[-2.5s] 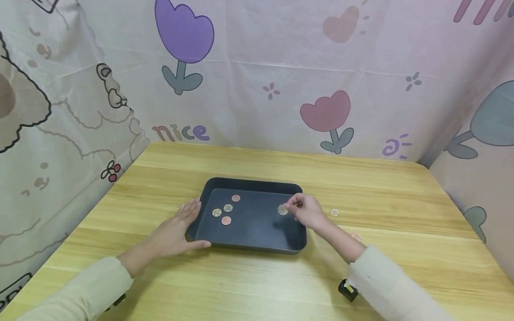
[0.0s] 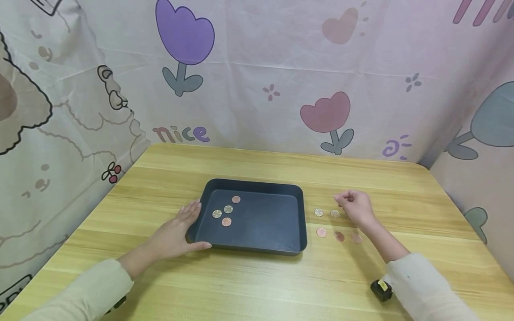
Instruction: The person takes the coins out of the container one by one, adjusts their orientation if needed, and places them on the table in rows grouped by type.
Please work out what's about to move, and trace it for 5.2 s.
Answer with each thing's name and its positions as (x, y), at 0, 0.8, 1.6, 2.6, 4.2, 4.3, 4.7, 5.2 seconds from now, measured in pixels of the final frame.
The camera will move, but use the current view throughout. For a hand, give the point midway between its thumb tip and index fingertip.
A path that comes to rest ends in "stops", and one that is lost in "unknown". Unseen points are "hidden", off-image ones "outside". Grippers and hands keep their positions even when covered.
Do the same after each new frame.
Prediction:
copper coin: (226, 222) (226, 222) (226, 222) (229, 223) (288, 209) (293, 211) (314, 218) (336, 223)
right hand: (333, 200) (255, 206) (218, 220) (223, 223) (288, 209) (293, 211) (312, 219) (335, 225)

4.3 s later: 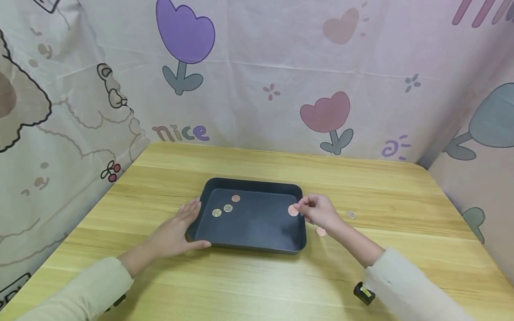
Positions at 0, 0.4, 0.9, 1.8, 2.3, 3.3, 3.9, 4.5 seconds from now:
copper coin: (293, 210) (313, 217) (335, 222) (373, 237) (374, 240) hidden (374, 241) (374, 241)
right hand: (293, 210) (311, 218) (335, 225) (375, 242) (378, 244) (326, 200) (272, 194) (231, 199)

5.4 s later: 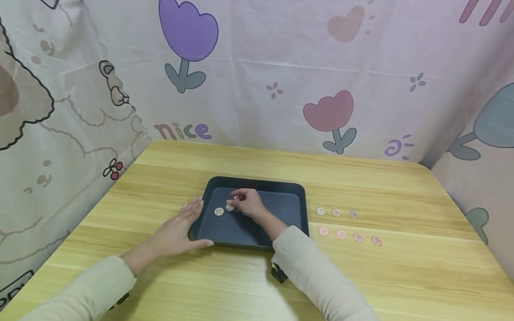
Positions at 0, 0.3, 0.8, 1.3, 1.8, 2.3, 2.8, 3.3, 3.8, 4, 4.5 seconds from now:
pale gold coin: (230, 207) (230, 207) (229, 211) (233, 213) (241, 217) (259, 209) (285, 202) (321, 201) (355, 206) (364, 208) (374, 217)
right hand: (223, 200) (222, 205) (223, 212) (227, 215) (237, 215) (256, 208) (284, 202) (320, 202) (355, 207) (365, 212) (375, 221)

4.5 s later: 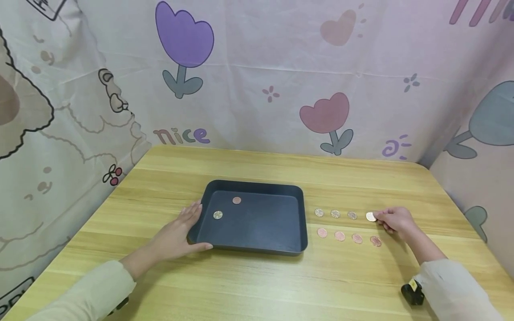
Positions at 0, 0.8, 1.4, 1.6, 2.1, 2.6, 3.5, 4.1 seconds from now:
right hand: (373, 222) (363, 199) (305, 191) (288, 192) (253, 197) (219, 199) (210, 213) (212, 218)

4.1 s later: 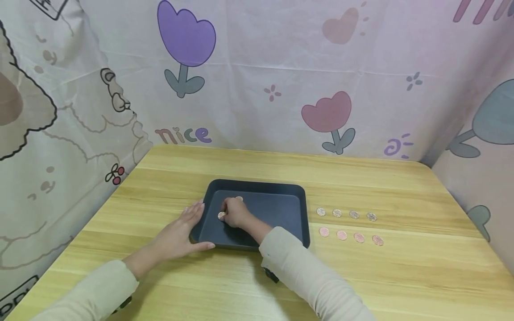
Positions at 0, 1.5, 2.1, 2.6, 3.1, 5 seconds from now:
pale gold coin: (222, 216) (259, 208) (293, 200) (328, 199) (360, 202) (388, 220)
right hand: (215, 217) (256, 208) (293, 202) (328, 201) (361, 205) (370, 202)

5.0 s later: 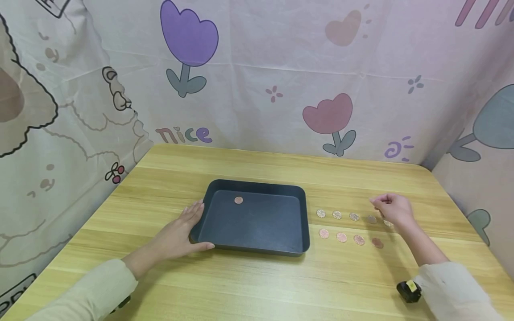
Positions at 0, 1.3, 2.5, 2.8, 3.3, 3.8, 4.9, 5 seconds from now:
copper coin: (239, 200) (239, 200) (238, 199) (238, 201) (239, 203) (241, 206) (274, 205) (279, 204)
right hand: (370, 204) (274, 186) (230, 197) (230, 199) (232, 204) (238, 206) (272, 205) (279, 205)

